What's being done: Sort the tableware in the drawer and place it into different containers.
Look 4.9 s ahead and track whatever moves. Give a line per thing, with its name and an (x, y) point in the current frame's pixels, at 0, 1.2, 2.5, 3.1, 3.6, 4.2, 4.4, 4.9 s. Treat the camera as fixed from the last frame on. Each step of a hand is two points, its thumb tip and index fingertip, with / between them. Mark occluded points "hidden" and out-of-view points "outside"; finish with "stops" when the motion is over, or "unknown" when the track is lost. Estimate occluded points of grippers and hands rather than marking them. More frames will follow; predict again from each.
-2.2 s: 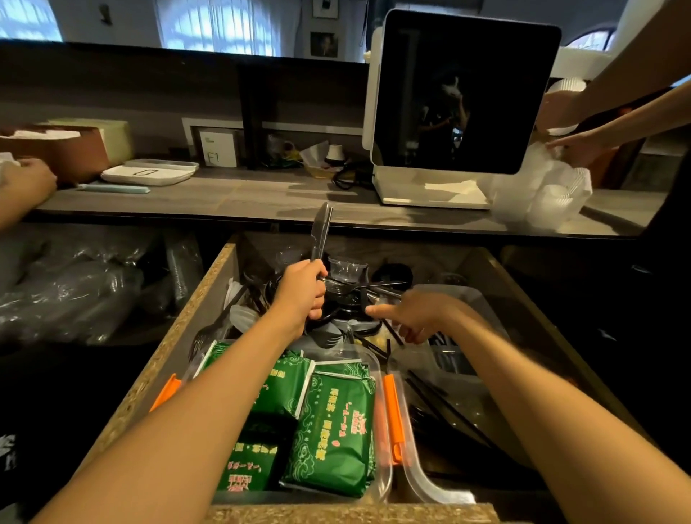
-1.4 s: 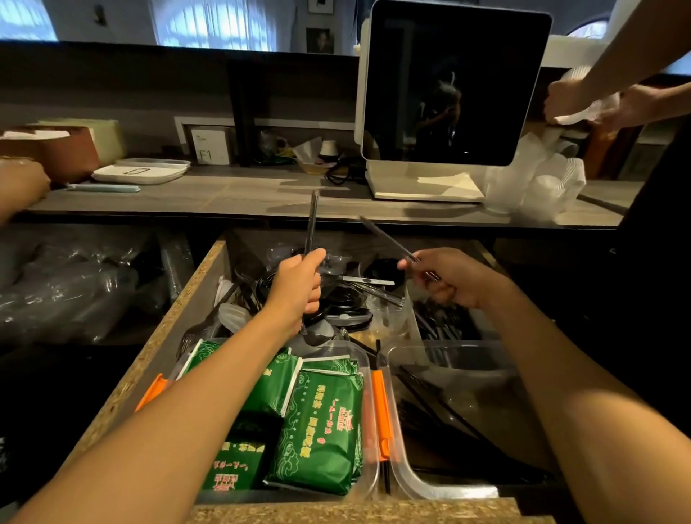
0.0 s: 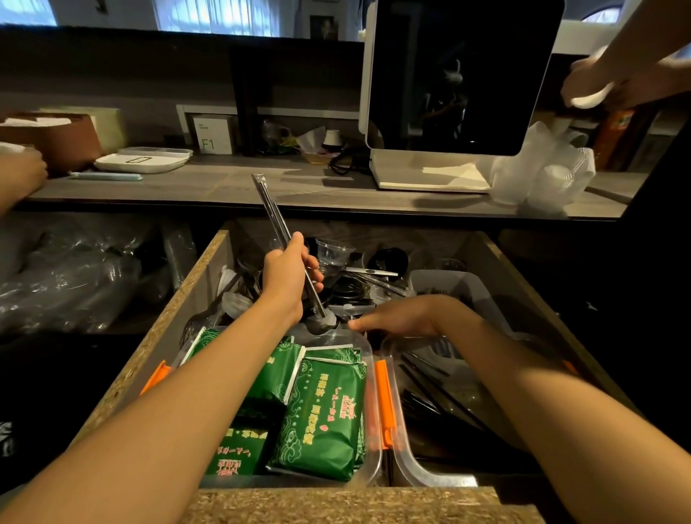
bunch of dark plastic cutlery: (292, 248) (319, 249) (303, 221) (371, 277) (380, 264) (360, 247) (356, 244) (308, 244)
wrapped black straw: hidden (388, 282) (424, 261) (403, 278) (393, 267) hidden hidden hidden
left hand: (298, 234)/(306, 253) (332, 245)/(347, 259) (305, 201)/(324, 206) (389, 266)/(400, 283) (399, 260)/(403, 277) (371, 257)/(376, 265) (370, 253)/(373, 264) (325, 233)/(331, 244)
right hand: (347, 321)/(352, 343) (387, 230)/(386, 250) (451, 168)/(429, 183) (416, 210)/(407, 210) (398, 207)/(376, 215) (404, 200)/(385, 188) (401, 199)/(370, 203) (387, 325)/(406, 327)

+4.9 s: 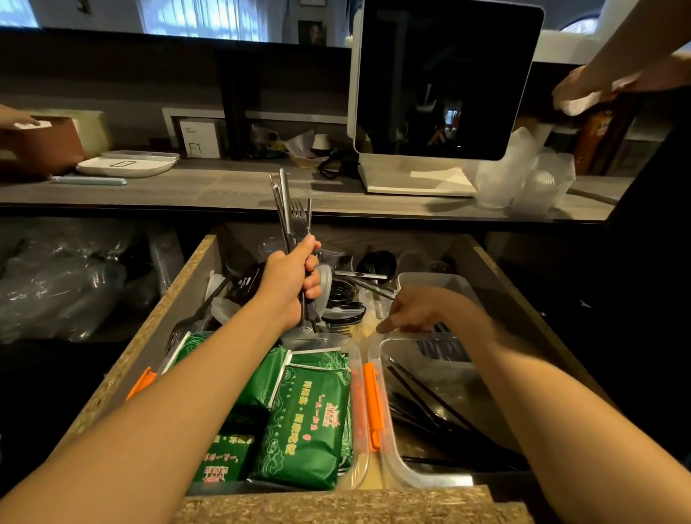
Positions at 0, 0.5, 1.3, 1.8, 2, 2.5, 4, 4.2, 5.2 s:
bunch of dark plastic cutlery: (297, 248) (301, 248) (348, 258) (336, 252) (338, 256) (339, 264) (357, 262) (357, 261) (359, 250)
wrapped black straw: hidden (381, 306) (352, 264) (353, 263) (364, 253) (372, 259) (416, 221) (419, 209) (448, 210)
left hand: (313, 237)/(320, 248) (322, 240)/(320, 253) (365, 240)/(390, 257) (364, 249)/(370, 260) (369, 253)/(375, 263) (364, 259)/(378, 265) (377, 267)/(392, 282) (377, 269)/(386, 289) (370, 274)/(380, 287)
right hand: (377, 328)/(395, 329) (390, 255)/(389, 251) (404, 200)/(401, 196) (350, 221)/(347, 240) (364, 216)/(354, 229) (379, 218)/(359, 230) (372, 214)/(365, 224) (379, 209)/(369, 216) (400, 202)/(400, 210)

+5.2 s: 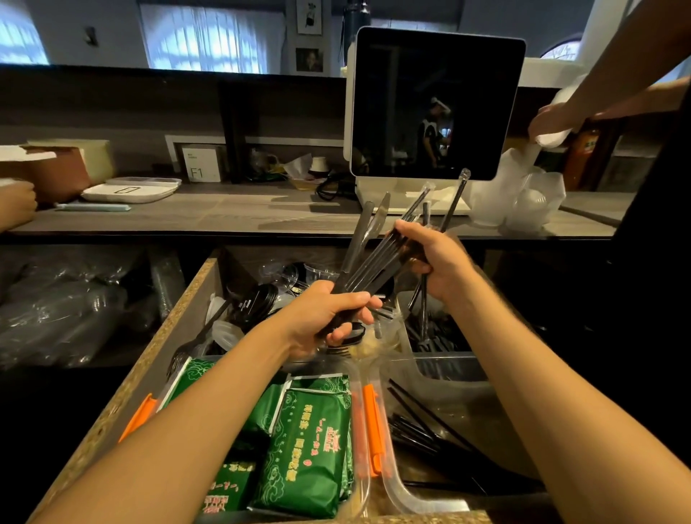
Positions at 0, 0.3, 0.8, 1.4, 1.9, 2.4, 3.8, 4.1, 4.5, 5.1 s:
bunch of dark plastic cutlery: (356, 272) (352, 264) (357, 268) (352, 267) (333, 271) (330, 259) (312, 288) (300, 283) (301, 275) (314, 264)
wrapped black straw: (441, 232) (425, 228) (418, 238) (446, 220) (517, 183) (446, 250) hidden hidden hidden hidden
bunch of wrapped black straws: (389, 240) (379, 223) (377, 230) (399, 221) (459, 179) (396, 278) (420, 233) (395, 245) (373, 254) (440, 335)
left hand: (367, 296)/(377, 309) (361, 288)/(374, 294) (371, 289)/(384, 297) (364, 293)/(376, 305) (346, 295)/(351, 302) (350, 269)/(361, 296) (326, 281)/(346, 286) (324, 284)/(332, 291) (326, 288)/(333, 293) (329, 274)/(339, 285)
right hand: (394, 226)/(394, 233) (382, 231)/(377, 232) (372, 229)/(378, 238) (397, 210)/(398, 220) (479, 148)/(486, 153) (400, 249)/(402, 253) (419, 194)/(428, 226) (381, 219)/(390, 248) (341, 236)/(347, 271) (425, 366)/(451, 375)

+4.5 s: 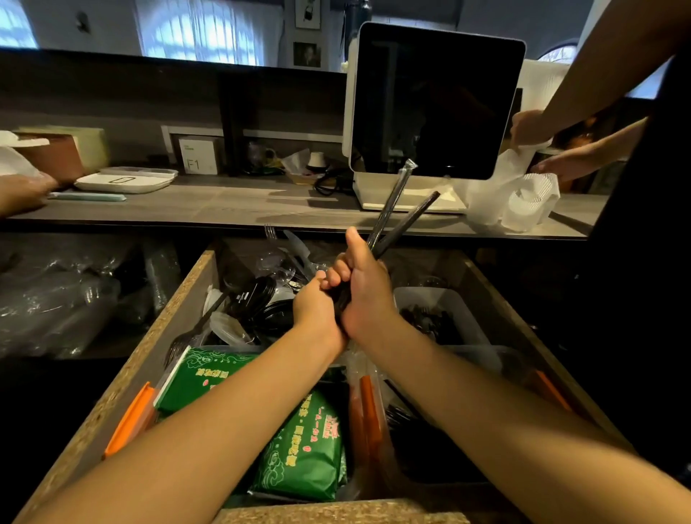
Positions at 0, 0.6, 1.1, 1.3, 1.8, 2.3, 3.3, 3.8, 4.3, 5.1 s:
bunch of dark plastic cutlery: (301, 268) (314, 257) (377, 269) (377, 270) (373, 268) (402, 294) hidden hidden hidden hidden
bunch of wrapped black straws: (373, 248) (437, 330) (441, 411) (439, 417) (435, 434) (435, 434) (435, 434) (435, 434) (435, 434) hidden
stack of black cup lids: hidden hidden (288, 318) (288, 318) (288, 318) (288, 318) (294, 303) (288, 305) (288, 300) hidden
bunch of black forks and wrapped utensils: hidden hidden hidden hidden hidden hidden (360, 293) (335, 294) (350, 260) (304, 250)
left hand: (326, 281)/(333, 286) (329, 267)/(339, 278) (383, 289)/(401, 295) (382, 290)/(401, 298) (381, 289)/(399, 298) (415, 308)/(423, 343) (303, 257)/(312, 270) (287, 261)/(300, 282) (294, 260)/(308, 276) (297, 222)/(325, 226)
right hand: (343, 229)/(348, 264) (422, 359)/(448, 367) (440, 410)/(436, 391) (409, 418)/(407, 411) (417, 322)/(409, 329) (393, 260)/(395, 263) (374, 277)/(377, 267) (349, 301)/(353, 300) (367, 274)/(373, 281) (336, 270)/(330, 291)

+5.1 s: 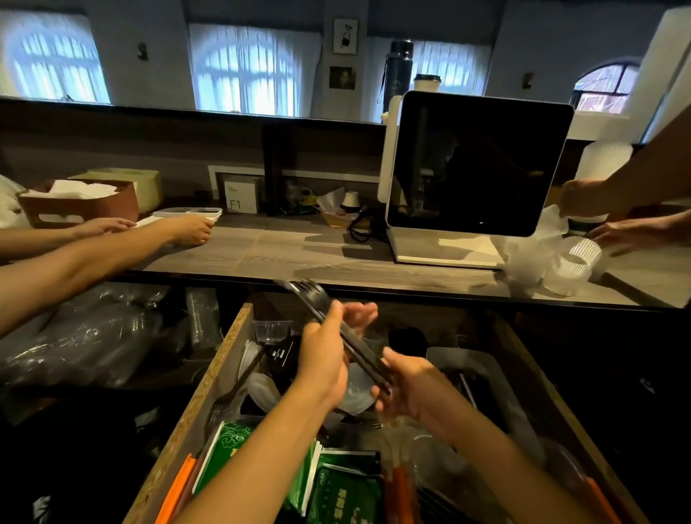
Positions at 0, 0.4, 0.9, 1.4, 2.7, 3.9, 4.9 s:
bunch of black forks and wrapped utensils: (343, 333) (325, 328) (211, 347) (207, 367) (255, 356) (235, 355) (232, 360)
dark plastic fork: (232, 391) (232, 391) (238, 381) (243, 370) (285, 367) hidden hidden
left hand: (337, 302)/(365, 310) (333, 309)/(352, 312) (226, 329)/(238, 336) (215, 343)/(229, 352) (261, 333)/(286, 333) (264, 342)/(267, 348) (246, 346)/(249, 351)
right hand: (373, 352)/(366, 373) (391, 329)/(350, 333) (278, 335)/(273, 344) (254, 350)/(260, 366) (288, 362)/(277, 377) (317, 367)/(312, 393) (282, 412)/(299, 412)

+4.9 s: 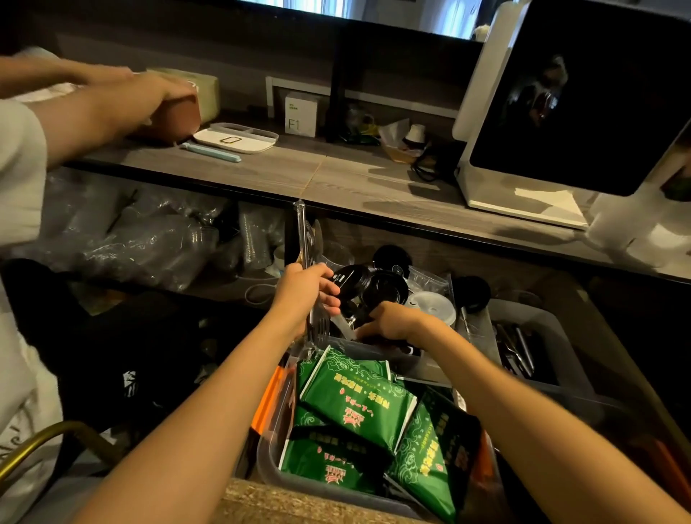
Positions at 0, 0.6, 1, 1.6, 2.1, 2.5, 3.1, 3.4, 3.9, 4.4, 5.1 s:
bunch of black forks and wrapped utensils: (311, 281) (334, 284) (322, 264) (360, 284) (364, 277) (385, 292) (397, 311) (383, 300) (383, 303) (403, 316) (444, 351)
few black plastic forks: hidden (454, 300) (456, 314) (457, 316) (476, 311) (441, 262) (457, 256) (450, 253) hidden hidden hidden
wrapped black straw: hidden hidden (294, 244) (335, 259) (336, 258) (375, 275) (386, 272) (354, 269) (347, 273) (406, 266) (491, 247)
left hand: (325, 270)/(326, 275) (346, 269)/(358, 279) (321, 235)/(333, 233) (369, 258)/(386, 245) (371, 254)/(384, 250) (412, 285)/(421, 295) (425, 292)/(431, 298) (394, 275)/(410, 274) (390, 272)/(400, 270) (438, 301)/(455, 309) (478, 348)/(487, 352)
right hand: (352, 336)/(366, 338) (427, 293)/(423, 300) (436, 284)/(423, 277) (427, 290)/(414, 285) (451, 270)/(436, 277) (443, 219)/(428, 204) (449, 246)/(430, 242) (463, 255)/(430, 269) (401, 286)/(396, 286) (419, 228)/(414, 243) (543, 186)/(525, 200)

